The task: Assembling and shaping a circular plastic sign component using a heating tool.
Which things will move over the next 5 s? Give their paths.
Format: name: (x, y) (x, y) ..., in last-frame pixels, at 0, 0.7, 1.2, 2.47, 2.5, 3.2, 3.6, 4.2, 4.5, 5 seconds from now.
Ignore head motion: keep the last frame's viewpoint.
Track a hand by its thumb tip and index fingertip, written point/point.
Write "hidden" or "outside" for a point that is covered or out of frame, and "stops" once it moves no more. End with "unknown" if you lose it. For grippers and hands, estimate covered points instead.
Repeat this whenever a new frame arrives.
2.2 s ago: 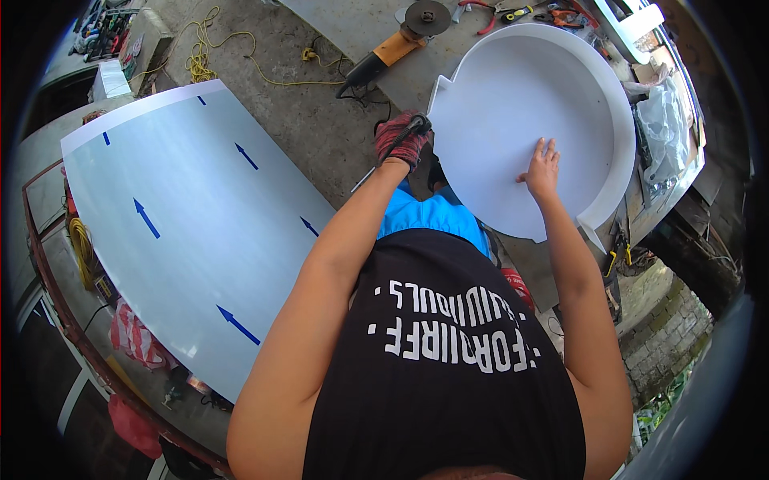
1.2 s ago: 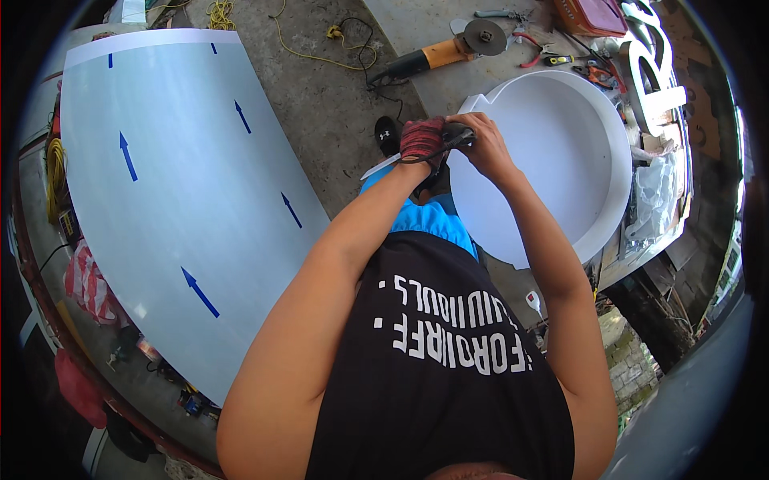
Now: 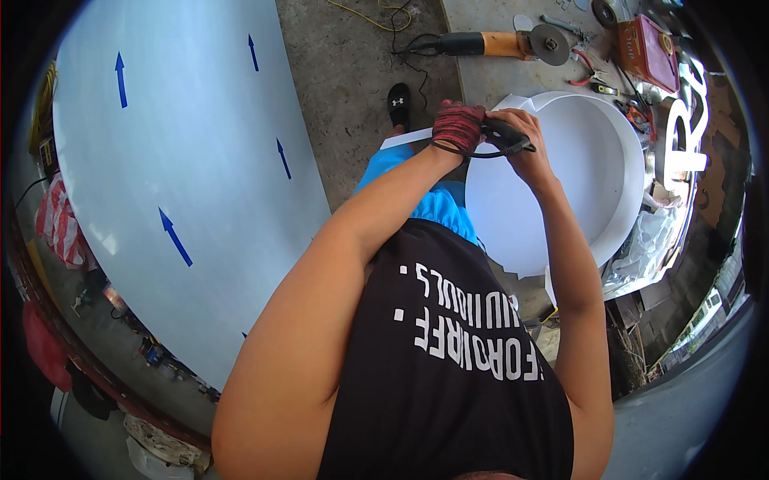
black corded heating tool: (503, 134) (511, 136) (515, 138) (442, 108) stops
left hand: (481, 136)/(478, 119) (479, 141)/(468, 117) (479, 140)/(472, 117) (466, 126)/(456, 103) (466, 127)/(455, 103) (466, 128)/(462, 102) stops
right hand: (496, 137)/(491, 116) (494, 138)/(492, 116) (494, 138)/(492, 116) (521, 205)/(558, 177) stops

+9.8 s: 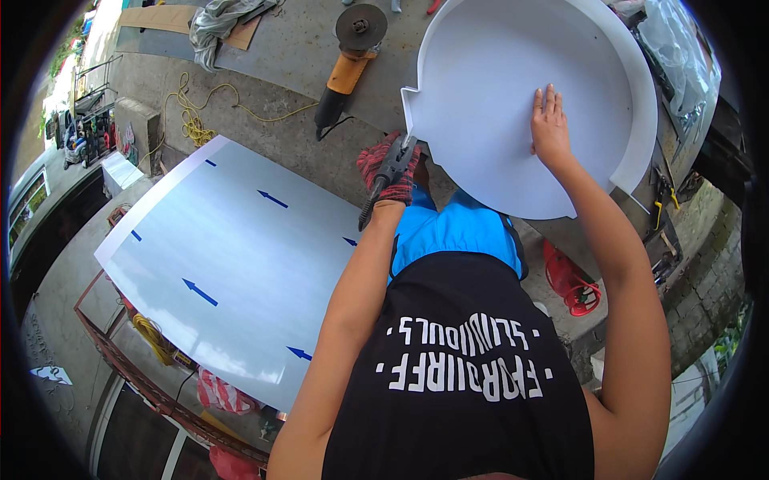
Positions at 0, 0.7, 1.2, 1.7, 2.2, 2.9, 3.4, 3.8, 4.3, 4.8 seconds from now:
black corded heating tool: (393, 164) (374, 155) (375, 153) (376, 151) (381, 150) (381, 152) (381, 150) (380, 150) (378, 151) (372, 157)

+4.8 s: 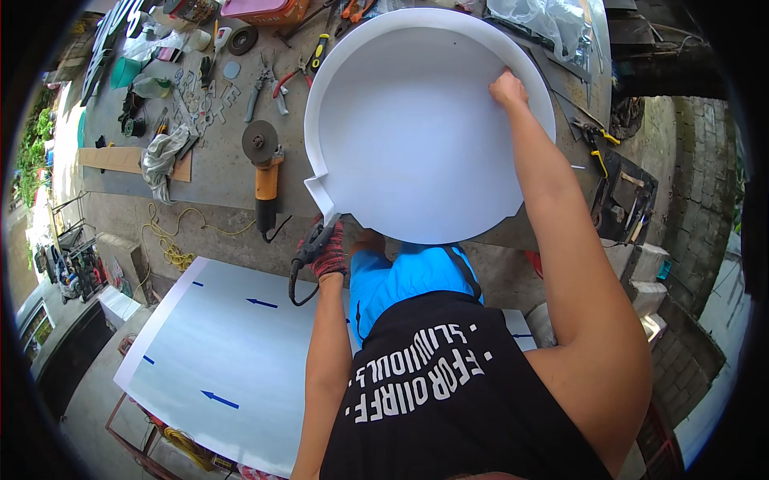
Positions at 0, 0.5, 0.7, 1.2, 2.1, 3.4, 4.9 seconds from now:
black corded heating tool: (316, 242) (316, 245) (319, 244) (319, 246) (325, 242) (334, 239) (334, 228)
right hand: (495, 86)/(505, 72) (493, 74)/(499, 57) (486, 69)/(490, 47) (473, 58)/(473, 40) (387, 53)/(380, 43) (436, 147)/(436, 127) (435, 138)/(432, 120)

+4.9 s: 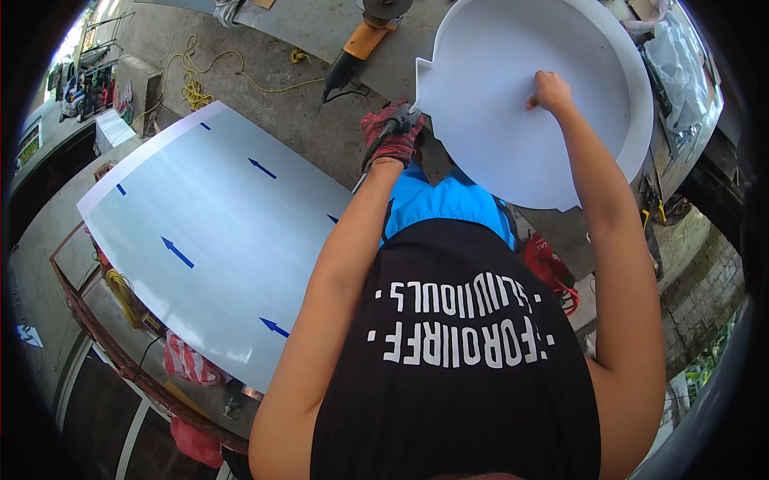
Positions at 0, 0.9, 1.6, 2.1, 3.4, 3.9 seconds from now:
black corded heating tool: (400, 122) (436, 110) (425, 122) (418, 114) stops
left hand: (423, 117)/(405, 103) (437, 120)/(423, 108) (427, 119)/(416, 111) (431, 122)/(416, 114) (425, 116)/(412, 103) (423, 112)/(413, 106)
right hand: (537, 105)/(543, 90) (426, 126)/(400, 108) (420, 129)/(397, 115) (421, 132)/(399, 104) (519, 140)/(535, 90) (520, 139)/(536, 89)

